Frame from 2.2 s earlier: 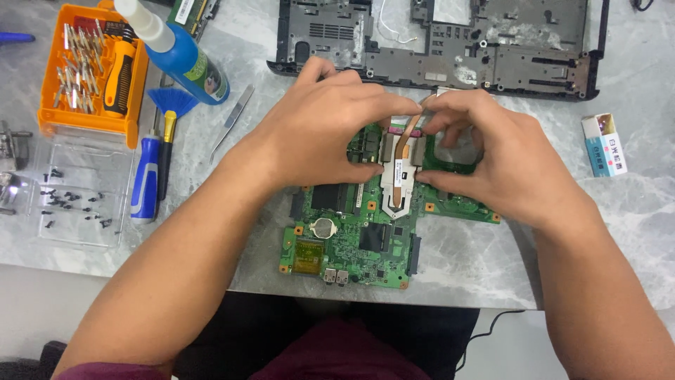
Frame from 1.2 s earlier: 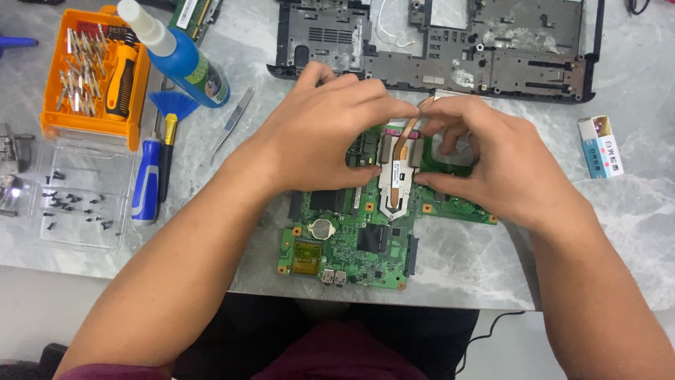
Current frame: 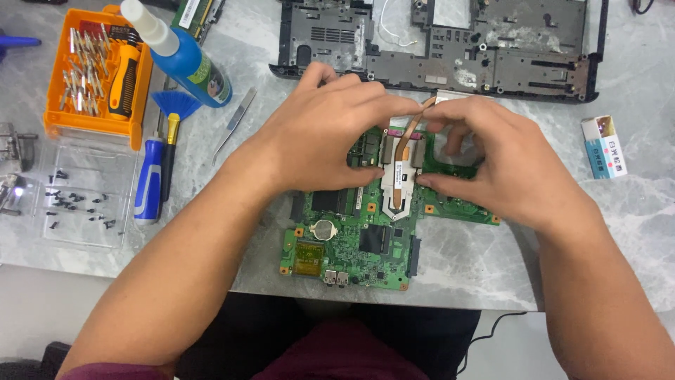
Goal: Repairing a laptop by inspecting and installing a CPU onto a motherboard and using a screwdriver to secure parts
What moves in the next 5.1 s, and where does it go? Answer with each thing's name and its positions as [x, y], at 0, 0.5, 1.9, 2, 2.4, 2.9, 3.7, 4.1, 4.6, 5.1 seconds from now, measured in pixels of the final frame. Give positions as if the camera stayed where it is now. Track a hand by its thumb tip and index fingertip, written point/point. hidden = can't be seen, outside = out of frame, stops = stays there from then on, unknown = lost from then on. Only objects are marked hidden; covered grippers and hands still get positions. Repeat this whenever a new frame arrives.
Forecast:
blue and grey screwdriver: [151, 170] [151, 170] [126, 189] [123, 191] [625, 42] [544, 77] [524, 77] [508, 77] [508, 81] [527, 105]
left hand: [380, 174]/[415, 111] [380, 177]/[424, 99] [371, 171]/[409, 97] [374, 172]/[415, 97] [373, 181]/[415, 97] [394, 196]/[411, 141] [397, 192]/[410, 148] stops
right hand: [425, 185]/[425, 121] [446, 139]/[460, 99] [53, 234]/[16, 236] [133, 219]/[45, 206] outside [561, 97]/[661, 14] [526, 85]/[618, 30] [538, 65]/[588, 27] [581, 71]/[595, 37] [547, 94]/[635, 83]

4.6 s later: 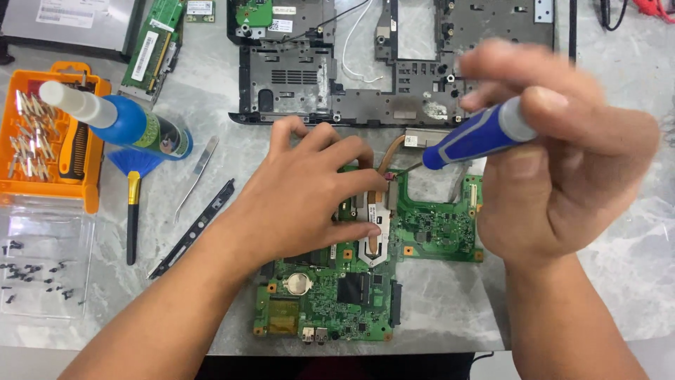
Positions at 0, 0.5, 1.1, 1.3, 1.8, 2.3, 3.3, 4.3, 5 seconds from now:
blue and grey screwdriver: [466, 141] [489, 160] [479, 149] [471, 133] [475, 152] [469, 140] [462, 141] [469, 146] [464, 193]
left hand: [375, 236]/[381, 190] [373, 235]/[381, 191] [366, 234]/[380, 192] [367, 236]/[378, 193] [366, 248]/[380, 192] stops
right hand: [535, 145]/[547, 109] [507, 158]/[597, 148] [492, 158]/[576, 126] [523, 129]/[556, 100] [483, 155]/[561, 128] [521, 138]/[548, 109] [512, 145]/[532, 109] [503, 156]/[560, 116] [497, 197]/[547, 165]

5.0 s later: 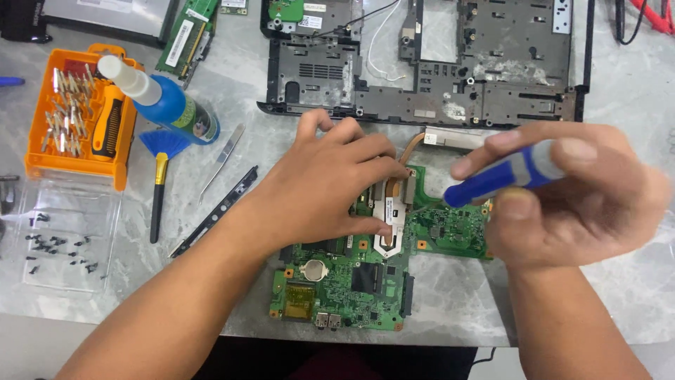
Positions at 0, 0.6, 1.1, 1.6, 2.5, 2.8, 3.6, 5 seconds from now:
blue and grey screwdriver: [490, 179] [494, 177] [474, 182] [502, 198] [495, 196] [501, 191] [482, 189] [489, 190]
left hand: [384, 240]/[402, 175] [383, 241]/[402, 177] [385, 243]/[399, 178] [383, 242]/[400, 178] [383, 242]/[400, 178] [383, 243]/[402, 177] [379, 216]/[401, 178] [377, 219]/[401, 179]
right hand: [522, 185]/[574, 153] [529, 178]/[583, 154] [516, 181]/[530, 156] [535, 229]/[577, 184] [559, 226]/[574, 189] [547, 161]/[588, 172] [549, 206]/[561, 175] [516, 218]/[571, 170]

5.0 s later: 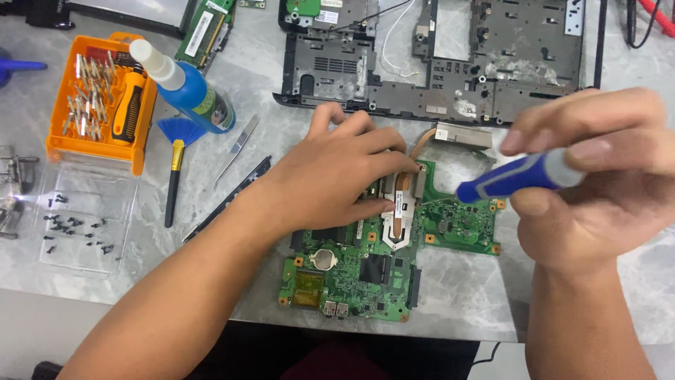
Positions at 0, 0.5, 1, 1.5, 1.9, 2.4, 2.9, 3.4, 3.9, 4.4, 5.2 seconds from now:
blue and grey screwdriver: [504, 179] [504, 173] [486, 175] [462, 180] [460, 181] [459, 182] [458, 192] [453, 187] [460, 189] [452, 187] [445, 192]
left hand: [388, 211]/[412, 172] [387, 209]/[412, 172] [386, 218]/[415, 165] [381, 205]/[412, 156] stops
right hand: [531, 205]/[585, 161] [542, 179]/[575, 153] [510, 187]/[534, 132] [498, 195]/[540, 156] [499, 194]/[536, 153] [496, 196]/[539, 154] [477, 218]/[512, 160] [489, 209]/[516, 170] [484, 210]/[519, 165] [507, 202]/[525, 158] [491, 209]/[507, 174]

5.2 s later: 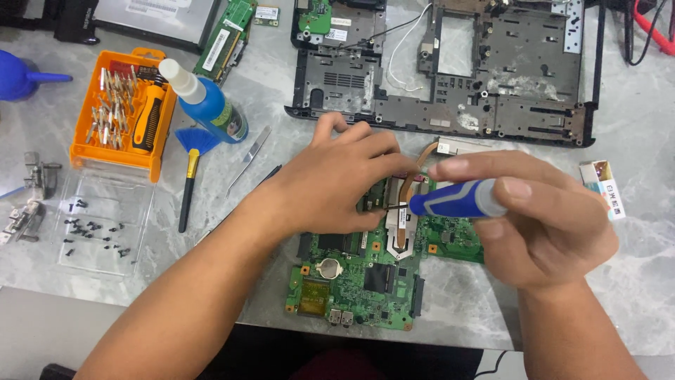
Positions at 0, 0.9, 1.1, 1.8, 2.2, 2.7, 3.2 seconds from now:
right hand: [490, 218]/[504, 186] [467, 223]/[514, 185] [497, 204]/[516, 191] [501, 223]/[525, 194] [507, 221]/[533, 191] [503, 217]/[509, 192] [472, 223]/[514, 194]

